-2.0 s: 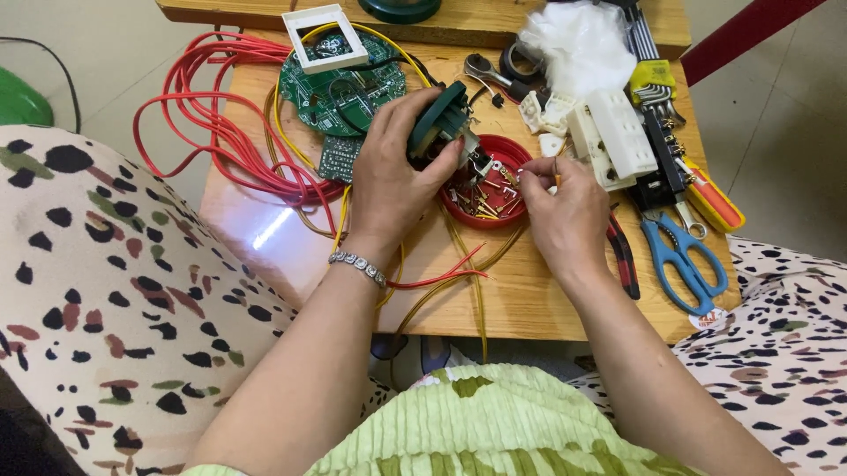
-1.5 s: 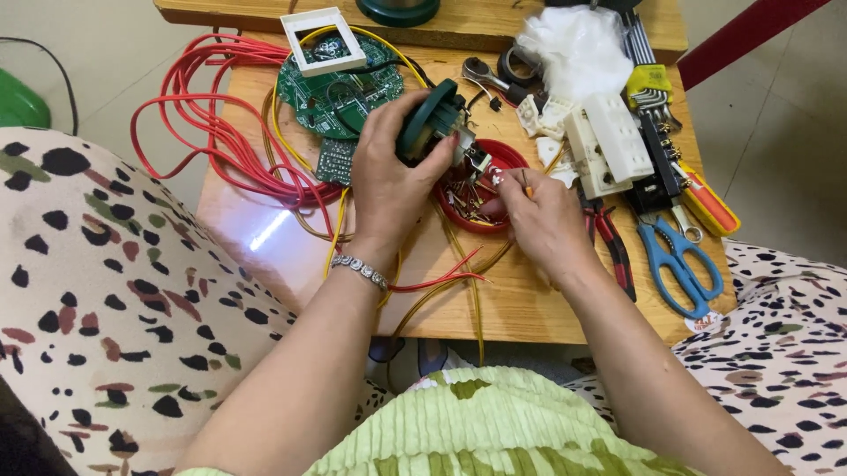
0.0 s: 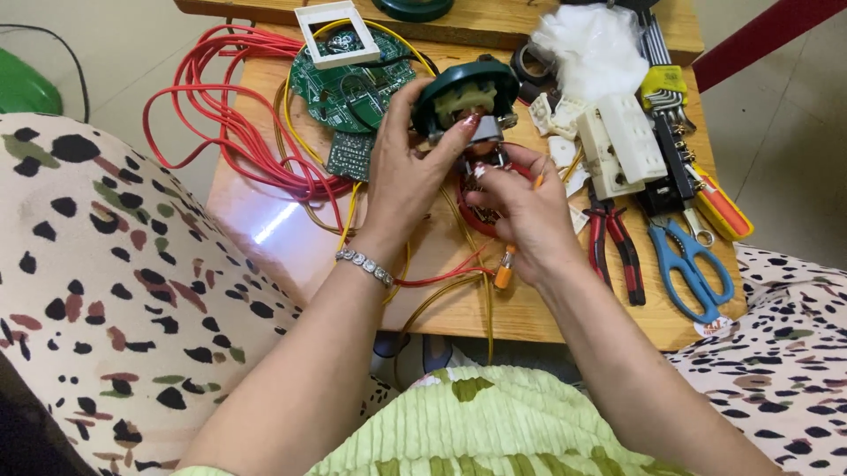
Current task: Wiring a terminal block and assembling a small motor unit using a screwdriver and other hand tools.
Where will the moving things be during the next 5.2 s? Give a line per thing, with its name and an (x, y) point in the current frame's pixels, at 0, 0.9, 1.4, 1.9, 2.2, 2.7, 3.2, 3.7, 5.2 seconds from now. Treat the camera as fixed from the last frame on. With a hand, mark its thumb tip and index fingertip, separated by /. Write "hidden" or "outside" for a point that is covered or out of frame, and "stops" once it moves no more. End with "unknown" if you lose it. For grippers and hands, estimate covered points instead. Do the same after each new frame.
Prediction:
motor unit with dark green round housing: (467, 114) (441, 126) stops
slim orange screwdriver: (521, 225) (522, 193) (546, 174) (533, 160) (517, 167) (508, 179) (505, 178) (505, 185) (504, 178)
left hand: (469, 130)/(436, 84) (470, 134)/(395, 87) stops
right hand: (487, 172)/(504, 150) (520, 169)/(506, 130) (536, 152)/(538, 125) (518, 161)/(527, 118) (515, 172)/(515, 155) (514, 190)/(509, 167) (515, 183)/(507, 168) (512, 178)/(485, 171) (502, 186)/(499, 176)

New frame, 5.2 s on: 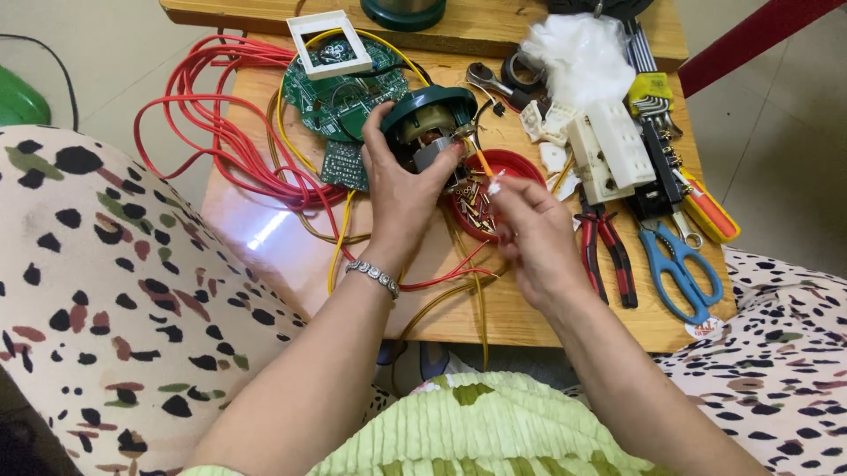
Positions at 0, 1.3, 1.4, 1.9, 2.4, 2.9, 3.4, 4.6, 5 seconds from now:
slim orange screwdriver: (495, 184) (499, 187) (486, 184) (515, 182) (559, 202) (502, 187) (499, 181) (500, 187) (499, 189)
left hand: (458, 144)/(387, 97) (458, 143)/(385, 100) (461, 148)/(399, 103) (447, 135)/(384, 102) (443, 119)/(380, 105) (445, 118)/(383, 101) (452, 136)/(387, 101) (456, 129)/(387, 102) (457, 129)/(388, 103)
right hand: (493, 192)/(490, 181) (480, 199)/(486, 173) (464, 194)/(471, 165) (509, 192)/(507, 174) (531, 212)/(548, 190) (513, 187)/(497, 169) (513, 177)/(495, 179) (507, 183)/(492, 178) (504, 180)/(478, 174)

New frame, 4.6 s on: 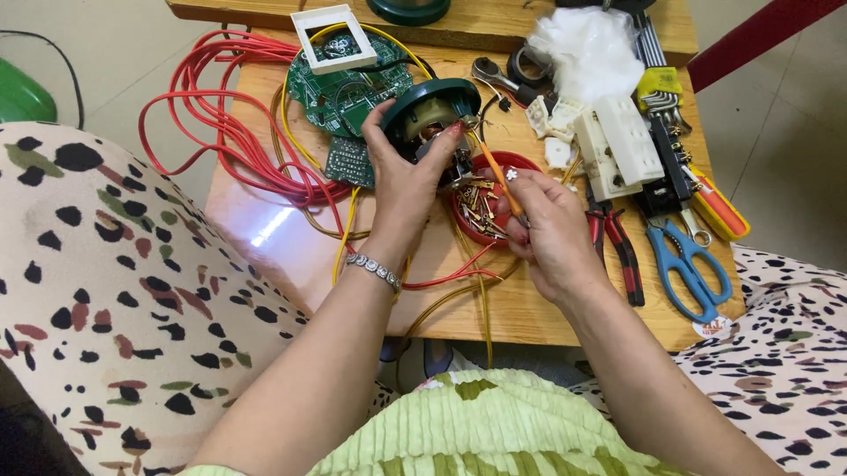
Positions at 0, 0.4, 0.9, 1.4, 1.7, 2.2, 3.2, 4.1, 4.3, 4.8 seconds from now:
right hand: (511, 179)/(497, 175) (509, 176)/(482, 170) (499, 181)/(494, 164) (503, 182)/(496, 166) (507, 178)/(487, 176) (494, 194)/(499, 173) (506, 191)/(495, 169) (496, 188)/(496, 164) (495, 191)/(493, 168) (501, 197)/(497, 172)

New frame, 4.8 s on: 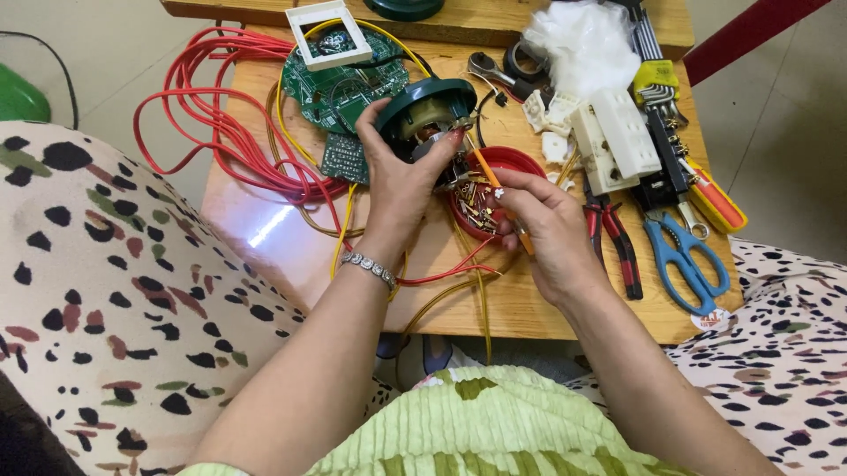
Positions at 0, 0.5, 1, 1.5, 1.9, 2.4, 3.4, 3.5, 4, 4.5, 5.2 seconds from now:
right hand: (498, 196)/(495, 171) (497, 197)/(494, 171) (486, 202)/(495, 176) (491, 197)/(498, 179) (487, 195)/(490, 177) (500, 177)/(477, 176) (502, 182)/(468, 181) (501, 179)/(467, 180) (501, 179)/(470, 178) (497, 173)/(477, 170) (502, 179)/(491, 171)

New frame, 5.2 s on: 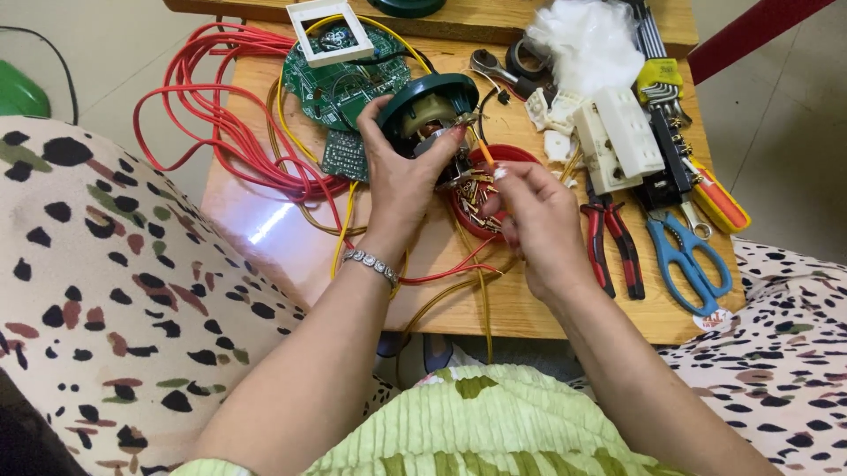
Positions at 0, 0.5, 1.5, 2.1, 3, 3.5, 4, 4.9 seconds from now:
motor unit with dark green round housing: (431, 118) (432, 122) (431, 123) (433, 122) (433, 124) (435, 128) (439, 129) (445, 128)
slim orange screwdriver: (499, 180) (497, 187) (501, 188) (502, 186) (501, 188) (501, 191) (498, 207) (502, 217)
left hand: (460, 131)/(386, 94) (460, 132)/(388, 94) (461, 134)/(389, 99) (462, 132)/(391, 94) (464, 134)/(390, 97) (466, 138)/(394, 94) (469, 142)/(400, 90) (474, 147)/(406, 90)
right hand: (503, 177)/(492, 169) (488, 189)/(494, 170) (497, 186)/(495, 168) (491, 192)/(494, 178) (491, 194)/(494, 178) (496, 194)/(495, 185) (475, 198)/(488, 187) (482, 201)/(490, 179)

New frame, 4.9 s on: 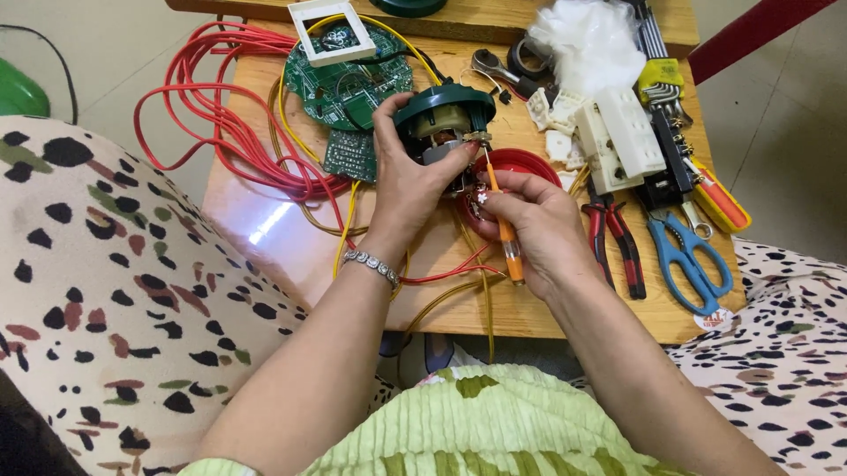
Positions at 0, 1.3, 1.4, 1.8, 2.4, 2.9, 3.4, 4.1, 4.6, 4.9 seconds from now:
slim orange screwdriver: (503, 217) (531, 205) (534, 204) (537, 187) (542, 201) (535, 197) (534, 199) (536, 193) (538, 202) (535, 203)
left hand: (475, 147)/(408, 90) (482, 163)/(422, 100) (479, 163)/(424, 100) (474, 159)/(420, 98) (476, 157)/(421, 94) (481, 159)/(426, 93) (476, 157)/(423, 94) (477, 159)/(422, 96) (474, 164)/(424, 100) (472, 163)/(423, 89)
right hand: (484, 201)/(491, 179) (497, 174)/(503, 168) (496, 175)/(499, 169) (511, 175)/(511, 166) (512, 153)/(504, 170) (497, 150)/(496, 164) (506, 159)/(499, 164) (502, 166)/(498, 165) (518, 155)/(528, 128) (513, 151)/(517, 122)

